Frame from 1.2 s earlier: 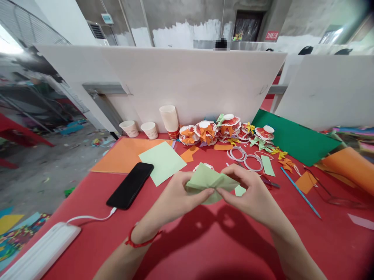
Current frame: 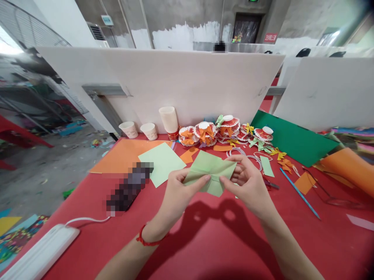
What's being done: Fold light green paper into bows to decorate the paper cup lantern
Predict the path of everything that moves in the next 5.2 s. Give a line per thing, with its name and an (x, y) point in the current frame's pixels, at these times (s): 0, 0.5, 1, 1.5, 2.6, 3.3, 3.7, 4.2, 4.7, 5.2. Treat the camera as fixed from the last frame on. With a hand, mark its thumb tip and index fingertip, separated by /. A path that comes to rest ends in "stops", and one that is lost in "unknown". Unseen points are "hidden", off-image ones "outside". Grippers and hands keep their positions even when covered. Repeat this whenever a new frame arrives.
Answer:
folded light green paper: (211, 173) (212, 178) (198, 168) (209, 174) (201, 194) (200, 192) (201, 181) (204, 170) (200, 168) (210, 179)
slim black craft knife: (269, 184) (269, 184) (269, 184) (269, 184) hidden (227, 190) (232, 182) (238, 179) (245, 167) (248, 169)
left hand: (212, 176)/(212, 176) (212, 179)/(212, 178) (199, 168)/(196, 164) (213, 180)/(207, 169) (201, 200)/(199, 193) (202, 194)/(200, 188) (205, 182)/(205, 181) (209, 169)/(207, 171) (205, 167)/(204, 167) (216, 182)/(216, 174)
right hand: (218, 178)/(225, 163) (217, 184)/(222, 167) (228, 174)/(237, 161) (219, 181)/(230, 165) (253, 176)/(248, 175) (222, 188)/(219, 193) (222, 182)/(218, 184) (228, 177)/(220, 178) (236, 169)/(232, 170) (230, 171)/(230, 171)

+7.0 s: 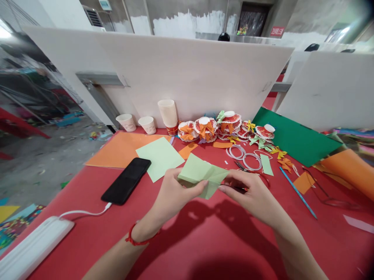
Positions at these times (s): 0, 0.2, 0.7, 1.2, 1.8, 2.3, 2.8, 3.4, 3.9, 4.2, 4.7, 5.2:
folded light green paper: (203, 176) (204, 176) (197, 163) (195, 163) (195, 162) (196, 163) (198, 165) (199, 166) (200, 166) (201, 167) (203, 168) (204, 174)
slim black craft knife: (236, 185) (236, 186) (229, 184) (225, 183) (226, 184) (226, 185) (227, 184) (227, 183) (227, 183) (227, 182) (228, 183) (227, 187)
left hand: (206, 183)/(201, 185) (206, 181)/(204, 177) (206, 170)/(206, 166) (203, 169)/(204, 172) (202, 169)/(202, 175) (204, 170)/(202, 175) (205, 170)/(204, 169) (208, 174)/(207, 174) (209, 174)/(209, 171) (210, 175)/(210, 173) (212, 177)/(213, 173) (212, 185)/(215, 182)
right hand: (219, 185)/(216, 186) (219, 182)/(223, 191) (212, 179)/(212, 182) (213, 181)/(215, 187) (217, 183)/(219, 189) (218, 184)/(220, 192) (218, 183)/(221, 191) (219, 183)/(220, 189) (219, 183)/(221, 191) (219, 182)/(221, 190) (220, 183)/(222, 190) (225, 187)/(225, 195)

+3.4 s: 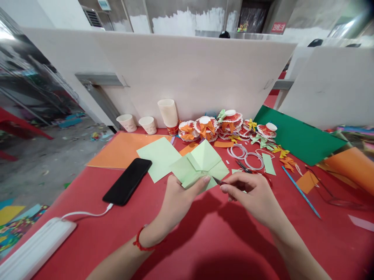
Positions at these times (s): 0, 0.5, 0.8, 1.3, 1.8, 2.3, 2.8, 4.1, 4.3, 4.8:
folded light green paper: (200, 167) (201, 168) (202, 169) (204, 170) (206, 175) (202, 166) (208, 170) (208, 176) (203, 192) (195, 178)
slim black craft knife: (229, 185) (229, 185) (229, 184) (230, 185) (230, 189) (236, 176) (238, 176) (246, 175) (238, 182) (237, 168)
left hand: (209, 175)/(209, 176) (211, 176)/(211, 173) (212, 177)/(212, 174) (214, 179)/(214, 174) (214, 187)/(217, 184) (211, 174)/(210, 169) (210, 174)/(211, 172) (204, 185)/(204, 186) (206, 191)/(206, 193) (203, 174)/(196, 174)
right hand: (221, 184)/(222, 192) (222, 185)/(223, 193) (221, 184)/(223, 192) (223, 185)/(224, 192) (227, 189)/(228, 197) (234, 176)/(236, 183) (221, 178)/(234, 187) (229, 175)/(240, 185) (223, 184)/(236, 192) (234, 168)/(223, 168)

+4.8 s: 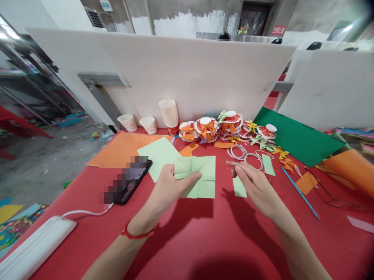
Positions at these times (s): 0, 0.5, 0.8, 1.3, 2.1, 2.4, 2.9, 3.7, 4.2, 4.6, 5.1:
folded light green paper: (196, 177) (197, 175) (199, 176) (205, 175) (200, 171) (206, 176) (210, 164) (198, 164) (198, 163) (201, 166) (209, 169)
slim black craft knife: (237, 167) (234, 180) (236, 176) (235, 186) (237, 176) (237, 176) (240, 178) (235, 174) (231, 179) (230, 179) (240, 180)
left hand: (204, 173)/(197, 174) (204, 175)/(200, 171) (207, 177)/(201, 174) (214, 176)/(209, 172) (208, 171)/(204, 167) (212, 176)/(210, 176) (212, 178)/(210, 183) (203, 165)/(201, 158) (203, 164)/(201, 162) (205, 168)/(204, 170) (206, 175)/(207, 173)
right hand: (234, 167)/(223, 167) (228, 181)/(220, 177) (224, 177)/(223, 180) (217, 178)/(223, 172) (228, 173)/(222, 173) (223, 175)/(221, 173) (223, 171)/(226, 165) (227, 170)/(218, 166) (222, 178)/(213, 174) (216, 175)/(216, 179) (224, 176)/(226, 183)

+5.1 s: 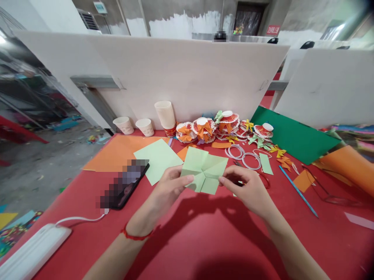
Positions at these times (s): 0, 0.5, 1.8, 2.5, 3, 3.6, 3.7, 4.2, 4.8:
folded light green paper: (203, 171) (200, 179) (200, 177) stops
left hand: (200, 177)/(202, 175) (206, 180)/(204, 176) (208, 177)/(205, 171) stops

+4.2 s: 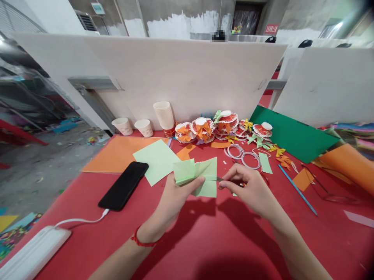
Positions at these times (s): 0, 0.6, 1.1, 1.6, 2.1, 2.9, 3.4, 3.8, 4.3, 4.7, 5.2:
left hand: (205, 176)/(202, 174) (205, 176)/(202, 174) (205, 176)/(203, 175) (207, 176)/(204, 174) (208, 176)/(206, 176) (209, 178)/(208, 176) (210, 178)/(209, 178) (206, 174)/(204, 172) (206, 174)/(206, 174) (209, 175)/(210, 177) (210, 177)/(212, 181)
right hand: (219, 182)/(225, 185) (219, 181)/(225, 185) (219, 182)/(224, 185) (219, 183)/(223, 186) (219, 184)/(224, 186) (218, 185)/(223, 186) (217, 184)/(223, 187) (219, 184)/(224, 188) (224, 176)/(231, 180) (221, 181)/(224, 184) (219, 185)/(225, 188)

